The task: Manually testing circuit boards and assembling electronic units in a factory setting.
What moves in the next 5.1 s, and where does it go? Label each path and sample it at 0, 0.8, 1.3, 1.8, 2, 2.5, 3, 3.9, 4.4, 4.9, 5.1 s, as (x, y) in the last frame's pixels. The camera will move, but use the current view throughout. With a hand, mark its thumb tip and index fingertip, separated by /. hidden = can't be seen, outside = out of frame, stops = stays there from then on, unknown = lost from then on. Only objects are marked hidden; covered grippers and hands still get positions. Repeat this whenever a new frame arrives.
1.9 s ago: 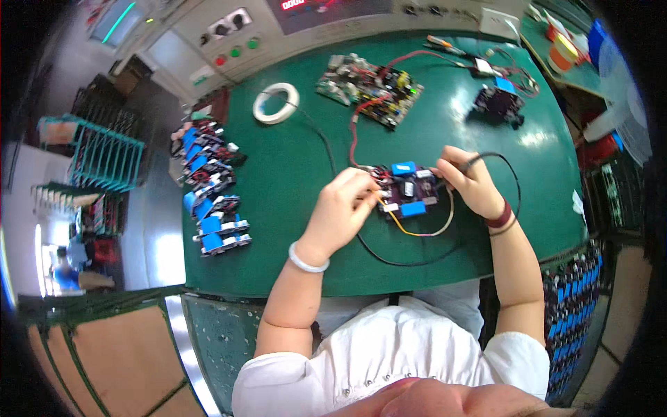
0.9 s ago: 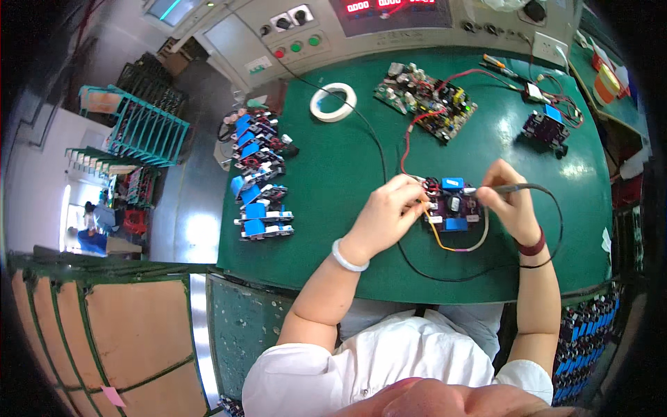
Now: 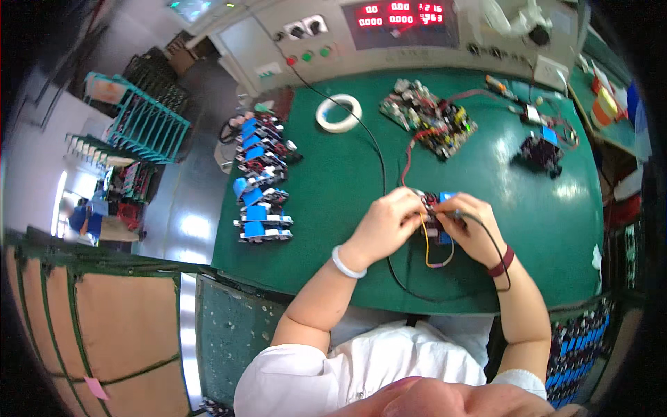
purple circuit board with blue capacitors: (440, 219) (440, 219) (440, 219) (440, 219) (440, 219) (440, 219) (440, 219) (434, 223) (428, 225) (443, 220) (442, 221)
test probe with black cable: (451, 213) (460, 211) (462, 214) (459, 212) (459, 212) (458, 212) (472, 208) (444, 219) (431, 227) (470, 240) (460, 238)
yellow ground lead with clip: (428, 263) (428, 268) (430, 271) (428, 269) (427, 269) (428, 268) (432, 269) (416, 298) stops
red power cable with white connector: (406, 169) (406, 169) (406, 169) (406, 169) (406, 169) (406, 169) (406, 169) (404, 166) (409, 171) (414, 173) (416, 179)
left hand: (422, 220)/(419, 214) (424, 221)/(423, 214) (431, 220)/(426, 215) (428, 220)/(425, 212) (428, 220)/(426, 212) (427, 218)/(425, 212) (429, 221)/(426, 216) (402, 199)/(418, 196) (394, 207)/(420, 204) (406, 196)/(421, 183) (425, 223)/(431, 214)
right hand: (442, 219)/(441, 212) (448, 216)/(447, 215) (451, 219)/(450, 218) (448, 220)/(448, 217) (448, 219)/(448, 218) (449, 218)/(448, 216) (461, 211)/(458, 216) (438, 220)/(428, 200) (425, 230)/(427, 214) (452, 262)/(458, 233) (448, 255)/(453, 230)

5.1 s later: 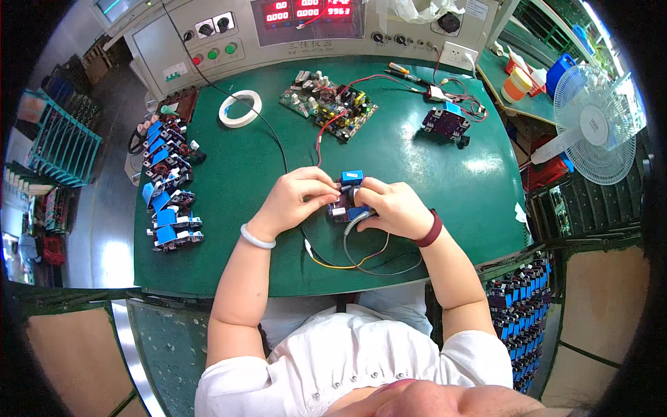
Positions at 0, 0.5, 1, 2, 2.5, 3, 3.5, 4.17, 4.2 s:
purple circuit board with blue capacitors: (350, 198) (425, 142) (440, 133) stops
purple circuit board with blue capacitors: (175, 238) (175, 238) (175, 238) (189, 258) (197, 265) (357, 220) (352, 204) stops
test probe with black cable: (371, 212) (448, 151) (459, 140) (433, 142) (406, 172) (434, 164) (482, 171) (397, 184) (397, 184)
yellow ground lead with clip: (340, 267) (400, 221) (403, 187) (403, 187) (399, 195) (394, 202) (413, 215) (395, 242) (395, 242)
left hand: (333, 202)/(337, 193) (315, 175)/(322, 161) (313, 174)/(321, 166) (182, 273)/(176, 272) (206, 276)/(186, 277) (333, 225)/(350, 196) (334, 193)/(354, 178) (304, 185)/(316, 179) (304, 185)/(314, 179)
right hand: (362, 230)/(363, 205) (432, 154)/(441, 136) (449, 138)/(461, 130) (429, 142)/(428, 129) (395, 173)/(393, 165) (408, 153)/(410, 156) (473, 153)/(461, 162) (377, 197)/(389, 171) (377, 196)/(388, 171)

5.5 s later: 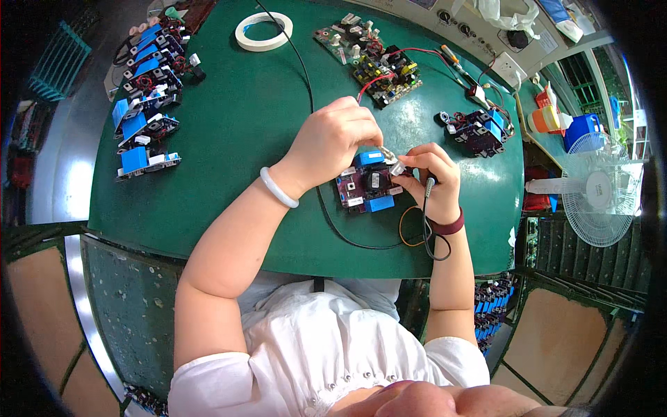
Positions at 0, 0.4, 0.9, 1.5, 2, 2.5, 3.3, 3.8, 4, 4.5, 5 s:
purple circuit board with blue capacitors: (370, 182) (370, 182) (369, 182) (370, 184) (375, 179) (369, 168) stops
test probe with black cable: (429, 181) (430, 181) (424, 181) (418, 182) (493, 186) (415, 174) (500, 181) (446, 190) (438, 185) (434, 181) (421, 173)
yellow ground lead with clip: (402, 236) (402, 236) (402, 236) (402, 236) (402, 236) (402, 236) (413, 221) (365, 209) (361, 216) (350, 215) (346, 207)
left hand: (367, 143)/(373, 142) (364, 141)/(373, 142) (366, 152)/(378, 146) (379, 153)/(381, 151) (360, 206)/(388, 152) (354, 200)/(378, 143) (363, 210)/(373, 208) (331, 156)/(345, 156) (331, 168)/(343, 163) (331, 168)/(343, 162) (339, 163)/(334, 160)
right hand: (394, 181)/(403, 163) (394, 180)/(402, 162) (395, 178)/(402, 160) (389, 180)/(396, 159) (492, 161)/(475, 161) (400, 184)/(415, 162) (513, 162)/(504, 171) (449, 177)/(423, 179) (446, 168)/(418, 172) (433, 163)/(414, 179) (401, 172)/(406, 168)

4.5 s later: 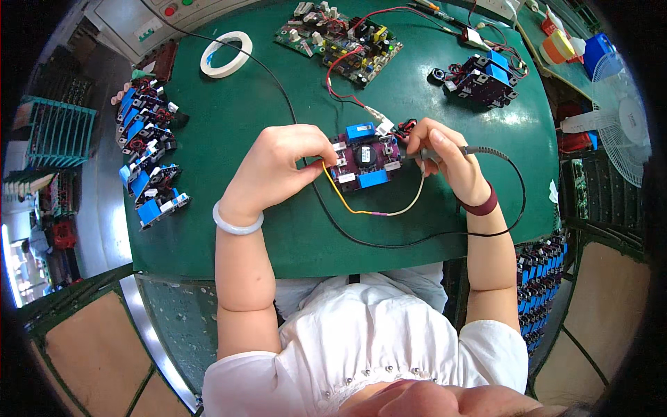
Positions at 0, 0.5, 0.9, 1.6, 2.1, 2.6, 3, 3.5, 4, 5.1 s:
test probe with black cable: (438, 152) (426, 145) (428, 144) (423, 145) (431, 148) (428, 146) (438, 150) (386, 151) (372, 149) (386, 148)
yellow ground lead with clip: (352, 212) (349, 203) (353, 199) (357, 196) (355, 202) (354, 201) (358, 205) (329, 214) (319, 214) (324, 217)
left hand: (323, 168)/(330, 160) (331, 160)/(326, 158) (338, 156)/(328, 150) (345, 156)/(334, 150) (338, 154)/(328, 154) (340, 153)/(329, 152) (344, 157)/(333, 152) (335, 167)/(332, 158) (326, 160)/(321, 154) (331, 162)/(329, 153)
right hand: (430, 133)/(415, 155) (403, 150)/(409, 143) (402, 148)/(409, 141) (404, 148)/(410, 141) (411, 155)/(417, 153) (408, 152)/(414, 151) (414, 153)/(420, 155) (369, 154)/(373, 147) (357, 154)/(360, 151) (369, 150)/(373, 153)

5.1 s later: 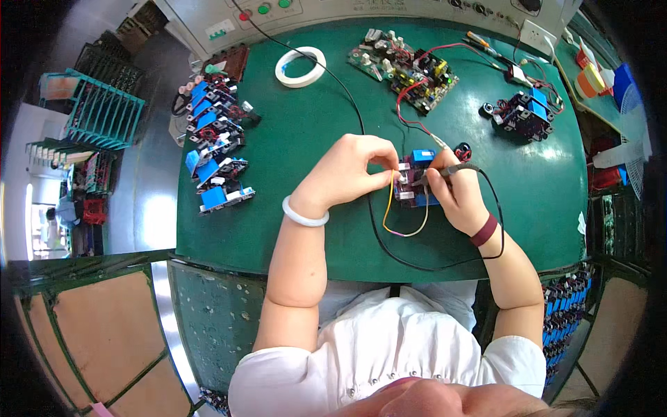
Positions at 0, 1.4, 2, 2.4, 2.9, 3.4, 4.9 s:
purple circuit board with blue capacitors: (419, 179) (419, 179) (425, 180) (430, 182) (429, 179) (466, 152) (527, 139)
test probe with black cable: (443, 172) (503, 167) (469, 171) (481, 177) (466, 197) (500, 164) hidden
yellow ground lead with clip: (386, 226) (445, 280) (445, 280) (445, 280) (445, 280) (459, 262) (504, 225)
red power cable with white connector: (407, 122) (407, 122) (399, 114) (378, 110) (377, 113) (376, 114) (415, 144)
left hand: (396, 179)/(394, 170) (405, 235)/(411, 226) (426, 130)/(431, 126) (381, 122)/(383, 120) (374, 126)/(375, 125) (370, 127)/(373, 124) (350, 158)/(348, 141)
right hand: (429, 172)/(432, 175) (491, 171)/(485, 177) (447, 170)/(453, 155) (459, 182)/(471, 174) (453, 208)/(463, 182) (492, 154)/(495, 147) (533, 142)/(567, 127)

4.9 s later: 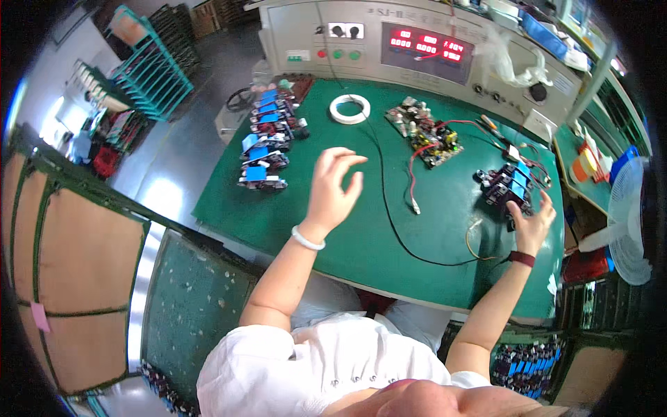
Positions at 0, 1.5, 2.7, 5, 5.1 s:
purple circuit board with blue capacitors: (262, 178) (427, 220) (409, 218) stops
test probe with black cable: hidden (488, 220) (433, 227) (437, 212) (437, 212)
red power cable with white connector: (413, 185) (413, 185) (399, 170) (408, 165) (409, 166)
left hand: (365, 181)/(367, 167) (409, 238)/(413, 223) (378, 201)/(386, 195) (405, 194)/(414, 188) (405, 195)/(414, 189)
right hand: (513, 204)/(544, 192) (468, 205)/(477, 207) (429, 225)/(416, 212) (425, 210)/(421, 206) (423, 209)/(421, 205)

